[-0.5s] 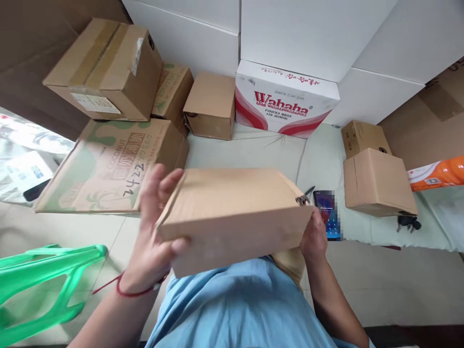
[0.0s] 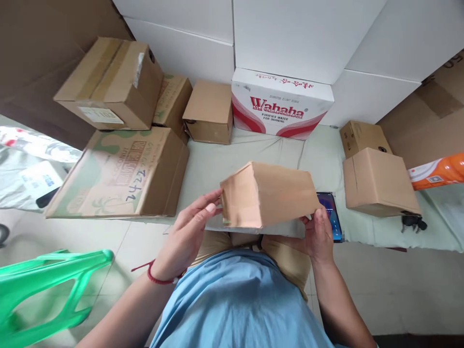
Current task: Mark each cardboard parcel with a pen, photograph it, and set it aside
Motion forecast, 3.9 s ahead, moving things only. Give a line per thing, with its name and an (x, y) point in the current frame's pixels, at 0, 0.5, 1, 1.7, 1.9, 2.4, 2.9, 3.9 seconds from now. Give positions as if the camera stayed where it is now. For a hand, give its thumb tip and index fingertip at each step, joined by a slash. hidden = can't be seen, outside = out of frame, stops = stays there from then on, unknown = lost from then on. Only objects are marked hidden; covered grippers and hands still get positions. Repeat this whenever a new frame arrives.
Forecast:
cardboard box with torn corner: (270, 195) (256, 208) (250, 208) (257, 199) (257, 202) (253, 204) (250, 200) (276, 201)
left hand: (213, 202)/(220, 191) (207, 217)/(222, 198) (191, 203)/(217, 193) (222, 216)/(222, 195) (220, 214)/(221, 195) (217, 195)/(211, 187) (204, 207)/(201, 200) (213, 218)/(229, 211)
right hand: (318, 211)/(308, 200) (303, 219)/(294, 203) (294, 230)/(296, 209) (302, 232)/(306, 213) (296, 236)/(296, 220) (299, 247)/(299, 214) (306, 222)/(292, 198) (332, 214)/(317, 210)

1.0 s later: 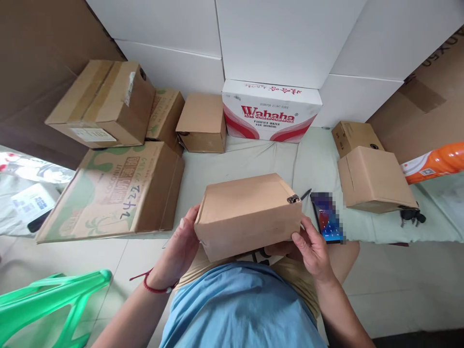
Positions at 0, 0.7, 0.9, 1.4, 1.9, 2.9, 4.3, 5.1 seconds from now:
cardboard box with torn corner: (248, 215) (254, 205) (254, 208) (250, 211) (247, 207) (274, 206) (285, 213) (272, 210)
left hand: (188, 215)/(214, 202) (220, 226)/(219, 204) (218, 223)/(218, 204) (214, 205)/(208, 196) (201, 218)/(198, 211) (211, 229)/(227, 219) (244, 235)/(254, 219) (289, 284)/(303, 261)
right hand: (294, 234)/(294, 213) (302, 235)/(304, 216) (296, 239)/(294, 224) (299, 251)/(296, 218) (304, 225)/(290, 201) (330, 214)/(315, 212) (315, 212)/(303, 203) (304, 192)/(303, 191)

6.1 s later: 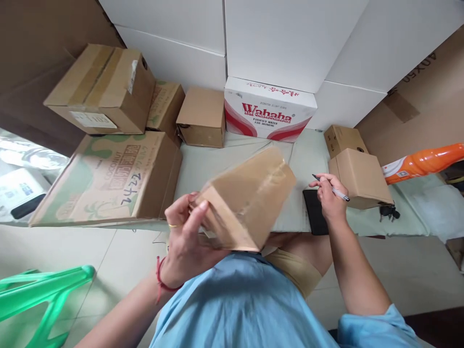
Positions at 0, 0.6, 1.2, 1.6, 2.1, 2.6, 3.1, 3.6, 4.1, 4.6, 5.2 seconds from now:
cardboard box with torn corner: (245, 198) (255, 195) (268, 188) (270, 182) (273, 182) stops
black and white pen: (331, 188) (306, 196) (256, 184) (226, 178) (217, 171) (212, 169) (206, 169) (206, 170) (201, 165) (200, 173) (201, 171)
left hand: (238, 232)/(214, 203) (247, 237)/(258, 238) (237, 220)/(248, 222) (254, 220)/(260, 205) (248, 219)/(257, 208) (250, 220)/(259, 211) stops
right hand: (321, 177)/(316, 177) (305, 184)/(298, 185) (262, 185)/(263, 183) (258, 182)/(256, 181) (247, 185)/(244, 189) (242, 186)/(240, 189) (246, 191)/(243, 195) (244, 194)/(240, 198) (246, 186)/(242, 189) (242, 195)/(237, 200) (243, 194)/(239, 198)

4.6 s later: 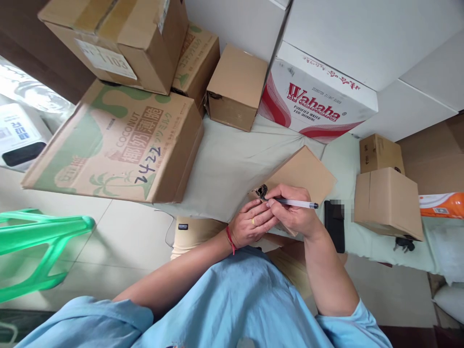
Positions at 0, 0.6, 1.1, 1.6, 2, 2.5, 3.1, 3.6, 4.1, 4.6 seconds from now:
cardboard box with torn corner: (297, 185) (298, 185) (297, 185) (297, 185) (295, 185) (286, 188) (306, 181) (312, 178) (320, 177) (320, 177)
black smartphone: (334, 225) (334, 225) (334, 225) (334, 225) (334, 225) (334, 225) (330, 222) (331, 223) (340, 240) (298, 224)
black and white pen: (293, 202) hidden hidden hidden hidden (331, 234) (337, 232) stops
left hand: (268, 224)/(280, 218) (269, 224)/(280, 218) (268, 223)/(282, 218) (267, 223)/(282, 217) (267, 222)/(282, 216) (243, 232)/(253, 236) (290, 240)/(307, 218) (274, 220)/(288, 211) (276, 220)/(287, 213) (279, 231)/(285, 225)
right hand: (273, 200)/(267, 204) (274, 198)/(270, 202) (279, 191)/(273, 192) (277, 194)/(272, 196) (287, 188)/(283, 181) (318, 226)/(313, 208) (321, 231)/(344, 229) (322, 230)/(339, 226) (323, 244)/(350, 237) (279, 235)/(318, 222)

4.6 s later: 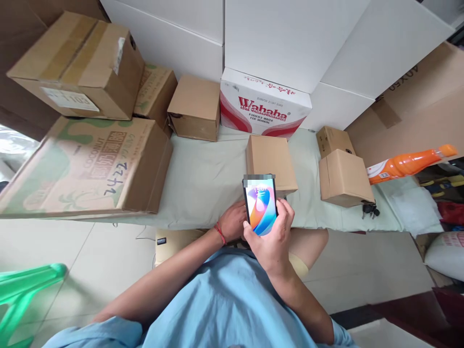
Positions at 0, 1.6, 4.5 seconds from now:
cardboard box with torn corner: (271, 162) (265, 164) (365, 142)
taped cardboard box with white label: (81, 66) (81, 66) (228, 150)
black smartphone: (260, 205) (307, 205) (307, 205)
left hand: (257, 222)/(262, 216) (244, 167)/(241, 176) (221, 214)/(188, 183)

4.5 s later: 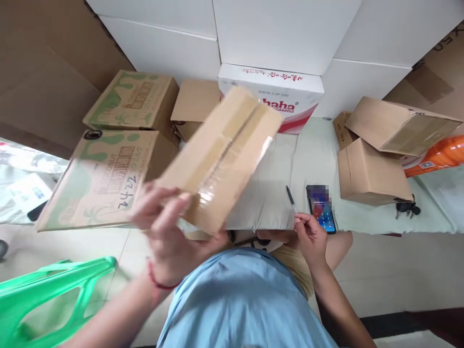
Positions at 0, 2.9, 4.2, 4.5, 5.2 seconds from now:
taped cardboard box with white label: (216, 159) (239, 226) hidden (261, 242) (258, 211)
left hand: (224, 223)/(183, 196) (192, 207)/(220, 214) unknown
right hand: (296, 219)/(293, 218) (279, 211)/(276, 189) (305, 229)/(337, 193) (305, 245)/(295, 216) (296, 202)/(298, 197)

